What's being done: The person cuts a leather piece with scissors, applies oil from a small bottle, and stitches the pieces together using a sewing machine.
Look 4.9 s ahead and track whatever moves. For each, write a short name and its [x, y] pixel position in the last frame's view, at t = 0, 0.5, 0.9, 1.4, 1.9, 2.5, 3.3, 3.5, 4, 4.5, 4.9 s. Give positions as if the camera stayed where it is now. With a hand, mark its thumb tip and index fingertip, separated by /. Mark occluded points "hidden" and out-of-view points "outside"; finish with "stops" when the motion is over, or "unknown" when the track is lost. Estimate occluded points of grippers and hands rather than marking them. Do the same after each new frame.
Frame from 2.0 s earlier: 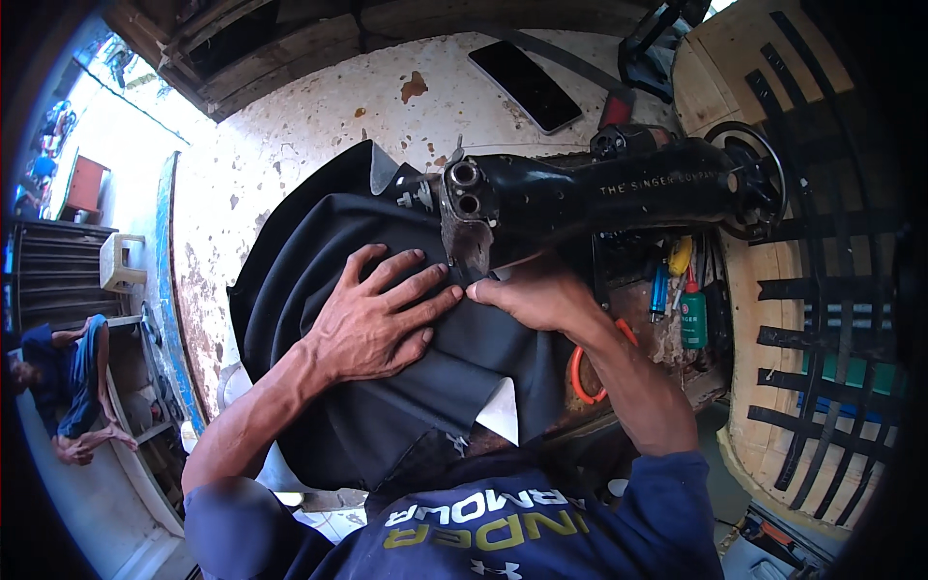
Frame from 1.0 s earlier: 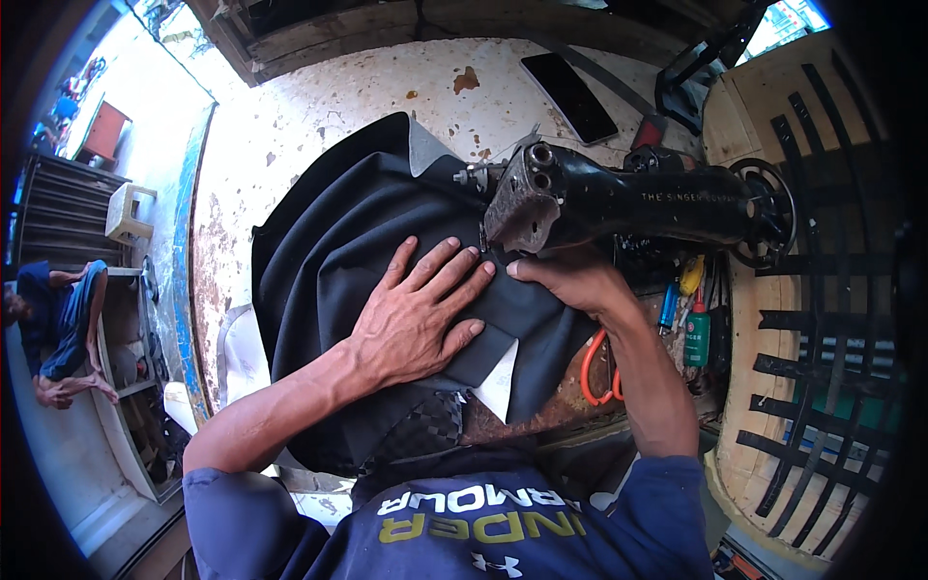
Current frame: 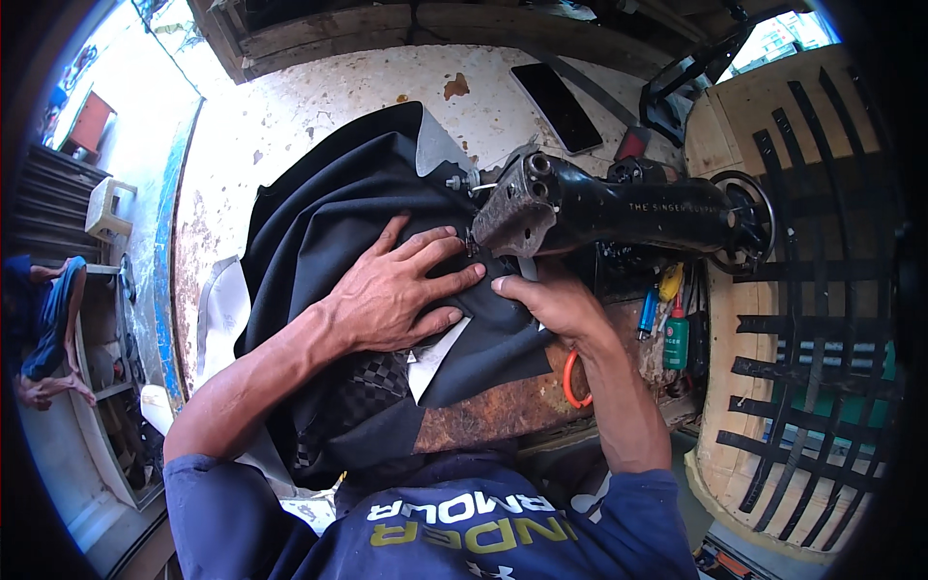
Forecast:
black leather piece with white backing: [377, 275] [370, 269] [372, 266] [370, 267] [366, 273] [364, 269] [366, 258] [355, 241] [353, 235] [339, 246] [333, 246]
left hand: [454, 315]/[482, 272] [457, 305]/[479, 262] [455, 318]/[482, 273] [447, 316]/[473, 275] [442, 335]/[480, 284] [438, 322]/[474, 272] [346, 364]/[369, 319] [306, 326]/[329, 292] [426, 314]/[454, 293] [478, 294]/[472, 232] [430, 302]/[466, 266]
right hand: [496, 283]/[499, 247] [494, 280]/[495, 248] [492, 283]/[492, 253] [488, 285]/[505, 271] [480, 319]/[497, 338] [480, 308]/[489, 328] [489, 299]/[497, 280] [484, 300]/[491, 279] [515, 290]/[511, 275] [488, 273]/[492, 246] [486, 313]/[500, 307]

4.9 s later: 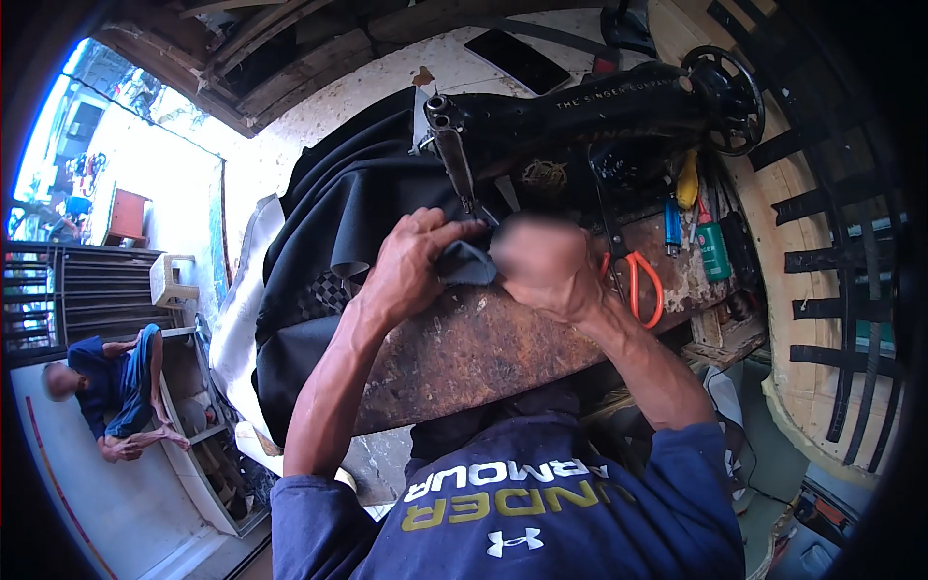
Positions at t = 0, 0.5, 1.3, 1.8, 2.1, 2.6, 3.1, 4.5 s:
left hand: [452, 269]/[473, 226] [437, 286]/[472, 245] [440, 277]/[473, 244] [428, 257]/[468, 223] [425, 259]/[464, 221] [440, 288]/[475, 247] [440, 286]/[472, 239] [452, 294]/[477, 246]
right hand: [496, 263]/[506, 253] [525, 277]/[514, 261] [516, 259]/[505, 233] [512, 241]/[501, 217] [506, 237]/[497, 216] [500, 266]/[497, 244] [511, 253]/[506, 224] [524, 227]/[502, 203]

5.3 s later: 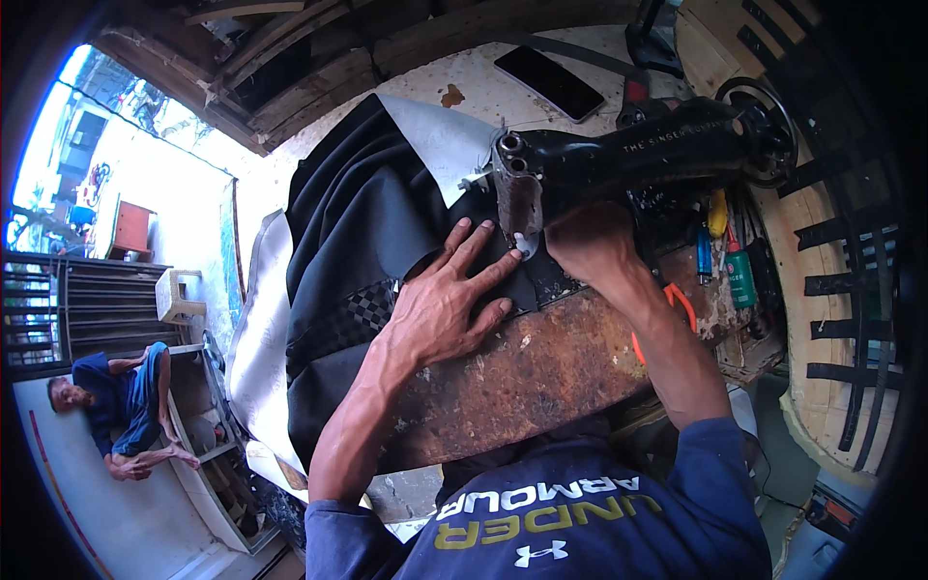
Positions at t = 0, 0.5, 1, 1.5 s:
black leather piece with white backing: [377, 264] [354, 248] [342, 287] [297, 305]
left hand: [496, 295]/[511, 249] [481, 221]/[478, 187] [477, 247]/[438, 204] [386, 261]/[359, 224]
right hand: [548, 212]/[548, 206] [571, 129]/[499, 141] [768, 42]/[770, 59] [701, 274]/[712, 257]

